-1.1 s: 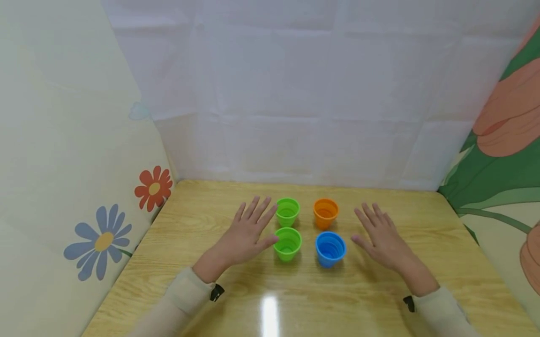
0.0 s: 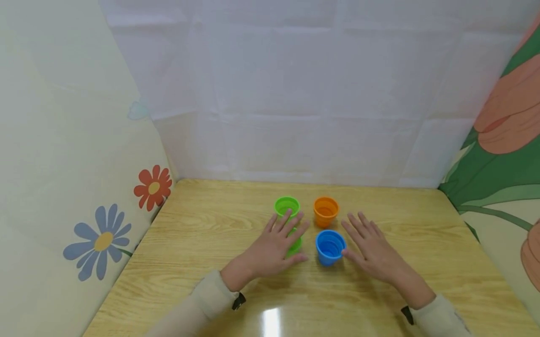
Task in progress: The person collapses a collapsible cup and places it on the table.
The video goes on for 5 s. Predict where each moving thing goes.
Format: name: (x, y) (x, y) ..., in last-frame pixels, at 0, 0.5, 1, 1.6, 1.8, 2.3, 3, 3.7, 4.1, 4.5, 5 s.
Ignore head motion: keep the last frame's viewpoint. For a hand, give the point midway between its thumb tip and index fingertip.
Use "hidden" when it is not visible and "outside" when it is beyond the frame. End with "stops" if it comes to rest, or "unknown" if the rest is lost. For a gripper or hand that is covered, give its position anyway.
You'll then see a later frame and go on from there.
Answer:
blue collapsible cup: (330, 248) (330, 248) (330, 248) (330, 249) (329, 253) (325, 262) (326, 263) (323, 261) (323, 257) stops
left hand: (290, 237) (301, 243) (306, 247) (303, 252) (302, 251) (301, 248) (300, 252) (297, 251) (298, 246) stops

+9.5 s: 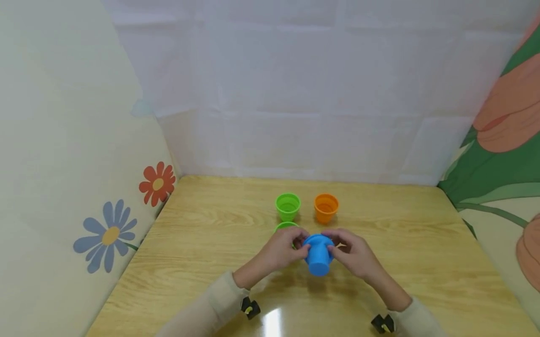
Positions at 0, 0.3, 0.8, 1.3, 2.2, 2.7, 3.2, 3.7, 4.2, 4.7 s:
right hand: (305, 238) (305, 240) (306, 237) (307, 235) (306, 239) (305, 242) (302, 248) (302, 250) (302, 247) (305, 238)

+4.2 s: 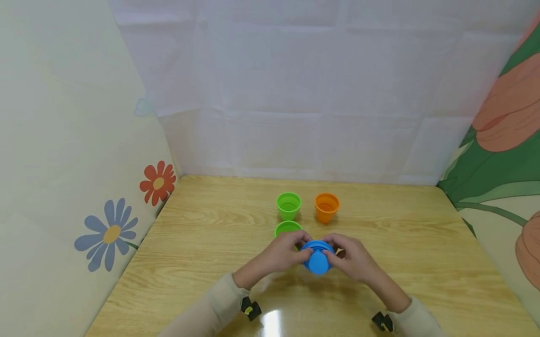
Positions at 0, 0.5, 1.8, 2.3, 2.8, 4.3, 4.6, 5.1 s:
blue collapsible cup: (318, 257) (316, 249) (319, 250) (317, 247) (316, 245) (318, 248) stops
left hand: (296, 248) (296, 240) (294, 240) (293, 233) (294, 232) (293, 239) stops
right hand: (302, 246) (305, 237) stops

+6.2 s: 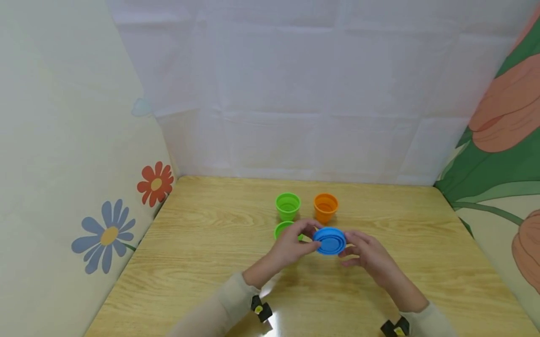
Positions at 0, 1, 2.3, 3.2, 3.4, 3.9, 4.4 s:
blue collapsible cup: (329, 242) (340, 247) (347, 244) (351, 245) (353, 245) (362, 245) (364, 246)
left hand: (304, 235) (313, 251) (316, 234) (323, 238) (326, 239) (333, 239) (333, 239)
right hand: (323, 232) (326, 236) (336, 232) (340, 234) (342, 234) (349, 232) (353, 231)

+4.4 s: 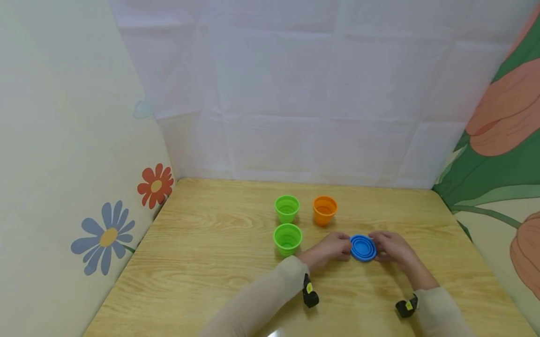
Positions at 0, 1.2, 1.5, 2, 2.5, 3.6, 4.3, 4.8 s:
green collapsible cup: (287, 240) (287, 240) (287, 240) (287, 240) (287, 240) (291, 242) (295, 251) (300, 257)
left hand: (333, 242) (309, 232) (282, 235) (259, 240) (263, 242) (268, 240) (272, 238) (275, 242)
right hand: (352, 234) (327, 222) (312, 225) (292, 233) (281, 238) (279, 239) (282, 238) (286, 243)

